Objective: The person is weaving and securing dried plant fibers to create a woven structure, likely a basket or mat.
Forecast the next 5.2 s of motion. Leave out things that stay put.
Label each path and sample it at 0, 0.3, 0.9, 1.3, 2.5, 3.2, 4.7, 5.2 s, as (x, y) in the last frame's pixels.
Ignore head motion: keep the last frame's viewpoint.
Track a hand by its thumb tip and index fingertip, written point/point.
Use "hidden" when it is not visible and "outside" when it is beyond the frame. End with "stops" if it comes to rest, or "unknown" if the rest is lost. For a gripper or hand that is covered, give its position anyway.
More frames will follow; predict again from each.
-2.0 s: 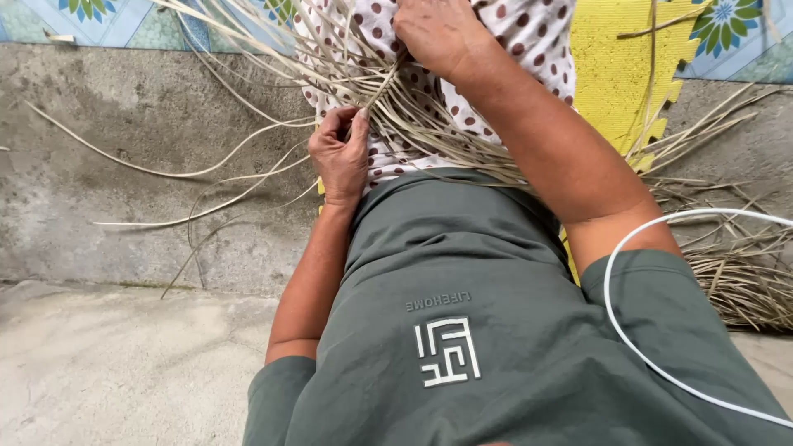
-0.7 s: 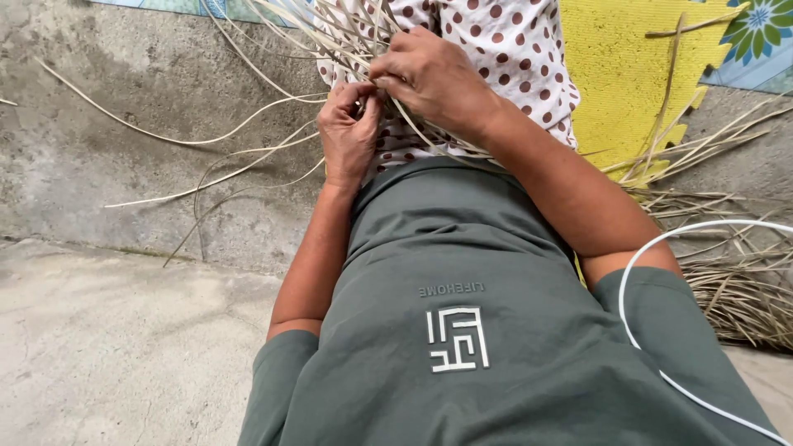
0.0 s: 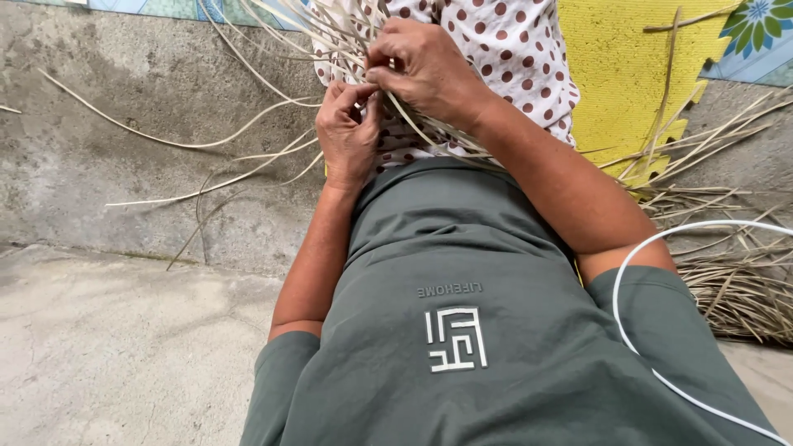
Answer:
woven bundle of dried fibers: (382, 82) (394, 81) (398, 77) (385, 84) (382, 69) (389, 66) (399, 81) (395, 77)
left hand: (379, 96)/(378, 86) (376, 97)/(380, 90) (383, 90)/(380, 87) (383, 94)/(382, 89) (380, 88)/(376, 89) (132, 73)/(145, 67) (389, 79)/(393, 81) (396, 78)/(390, 72)
right hand: (370, 70)/(374, 74) (399, 121)/(405, 127) (405, 122)/(408, 126) (378, 76)/(380, 85) (391, 116)/(397, 110) (410, 52)/(409, 55) (410, 78)/(408, 88) (385, 57)/(383, 53)

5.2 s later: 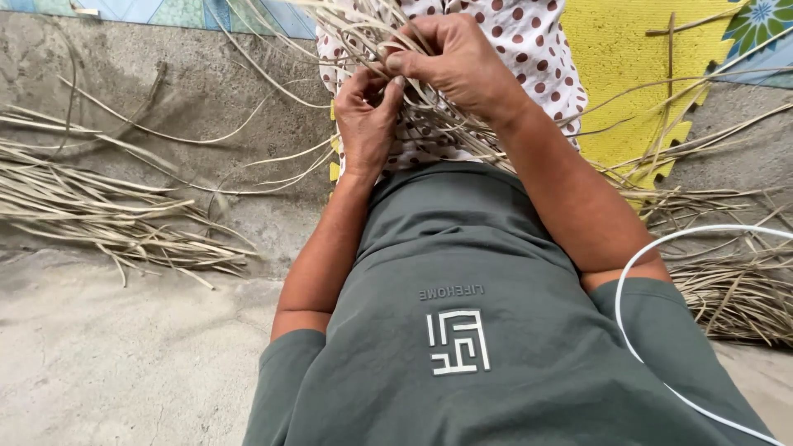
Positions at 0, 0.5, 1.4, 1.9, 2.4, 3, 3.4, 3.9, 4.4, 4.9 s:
woven bundle of dried fibers: (399, 82) (405, 82) (413, 80) (412, 82) (414, 81) (413, 80) (408, 79) (411, 81) (410, 84) (420, 84)
right hand: (389, 62)/(387, 58) (409, 77)/(414, 76) (426, 103)/(430, 102) (419, 102)/(429, 98) (396, 67)/(391, 69) (405, 70)/(400, 46) (410, 57)/(414, 63) (411, 64)/(410, 61) (400, 82)/(399, 76) (421, 119)/(417, 117)

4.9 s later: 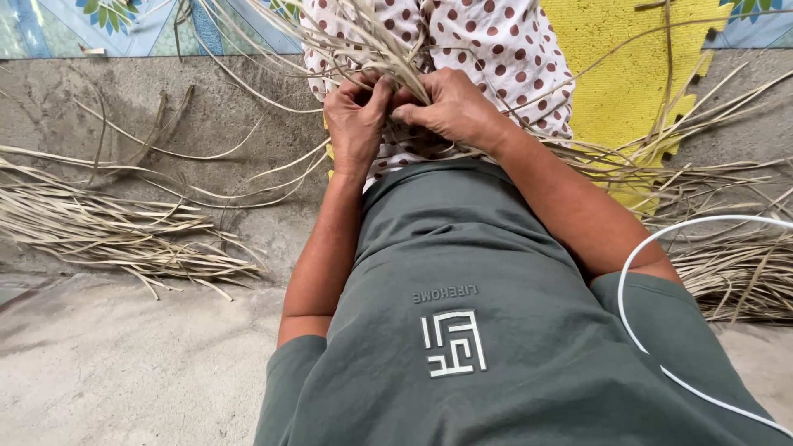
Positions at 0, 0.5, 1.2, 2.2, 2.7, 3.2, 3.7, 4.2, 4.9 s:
left hand: (388, 81)/(387, 76) (386, 81)/(390, 88) (395, 81)/(396, 81) (388, 85)/(385, 67) (394, 81)/(396, 83) (391, 80)/(392, 76) (395, 80)/(395, 82) (392, 77)/(390, 81) (377, 77)/(372, 66)
right hand: (400, 117)/(396, 116) (418, 108)/(415, 113) (374, 53)/(377, 62) (382, 72)/(387, 73) (410, 106)/(408, 101) (418, 105)/(424, 116) (408, 75)/(408, 73) (397, 48)/(397, 52) (373, 65)/(374, 62)

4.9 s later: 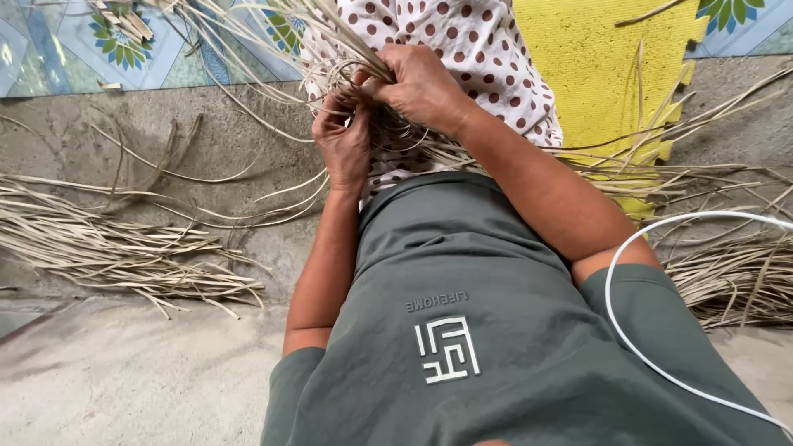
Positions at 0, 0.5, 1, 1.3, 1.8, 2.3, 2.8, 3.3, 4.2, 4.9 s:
left hand: (367, 99)/(362, 89) (370, 99)/(367, 92) (373, 101)/(372, 94) (370, 99)/(368, 97) (374, 98)/(381, 101) (381, 99)/(382, 99) (385, 107)/(387, 103) (384, 100)/(381, 93) (373, 103)/(372, 105) (367, 102)/(372, 105)
right hand: (363, 88)/(364, 86) (367, 88)/(369, 84) (363, 88)/(368, 86) (402, 125)/(398, 121) (409, 117)/(404, 114) (398, 125)/(398, 128) (380, 82)/(384, 89) (372, 83)/(376, 78) (392, 121)/(377, 111) (396, 123)/(398, 126)

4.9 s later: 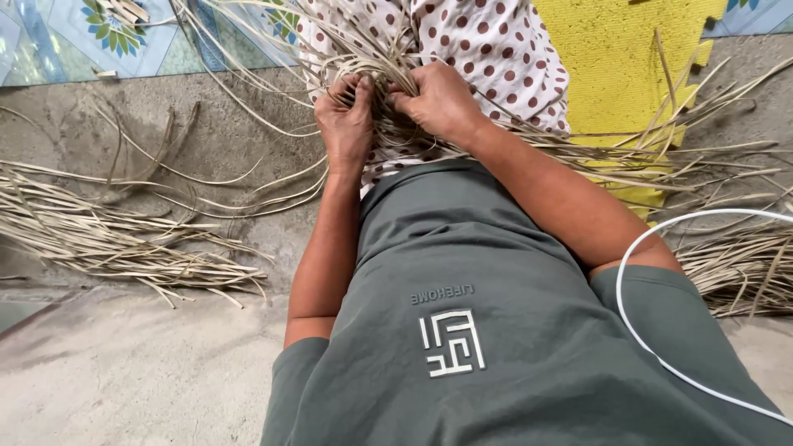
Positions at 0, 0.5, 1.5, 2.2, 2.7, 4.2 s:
woven bundle of dried fibers: (382, 87) (386, 84) (384, 85) (382, 80) (375, 75) (392, 113)
left hand: (368, 80)/(372, 83) (375, 81)/(377, 86) (377, 80)/(379, 78) (377, 77)/(378, 78) (367, 78)/(374, 72) outside
right hand: (398, 103)/(400, 107) (371, 62)/(380, 70) (394, 107)/(392, 105) (379, 67)/(385, 70) (350, 84)/(364, 3) (419, 149)/(426, 143)

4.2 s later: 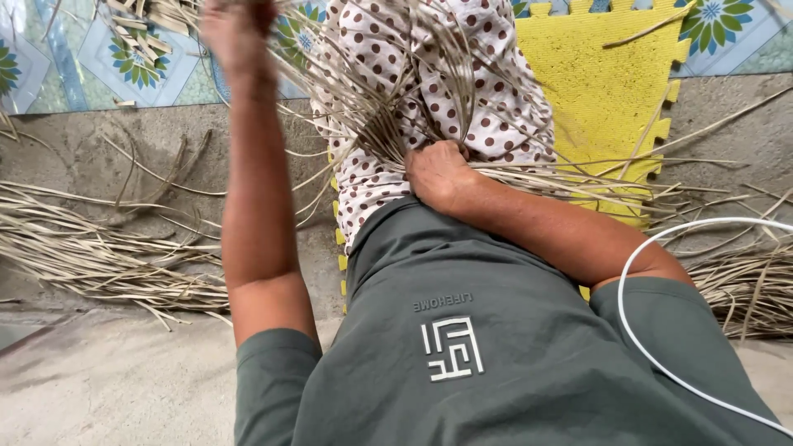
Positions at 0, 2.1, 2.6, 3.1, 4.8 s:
woven bundle of dried fibers: (394, 136) (403, 117) (399, 115) (404, 105) (379, 120)
left hand: outside (437, 138)/(438, 113) (439, 136)/(439, 110) (432, 118)/(442, 92) unknown

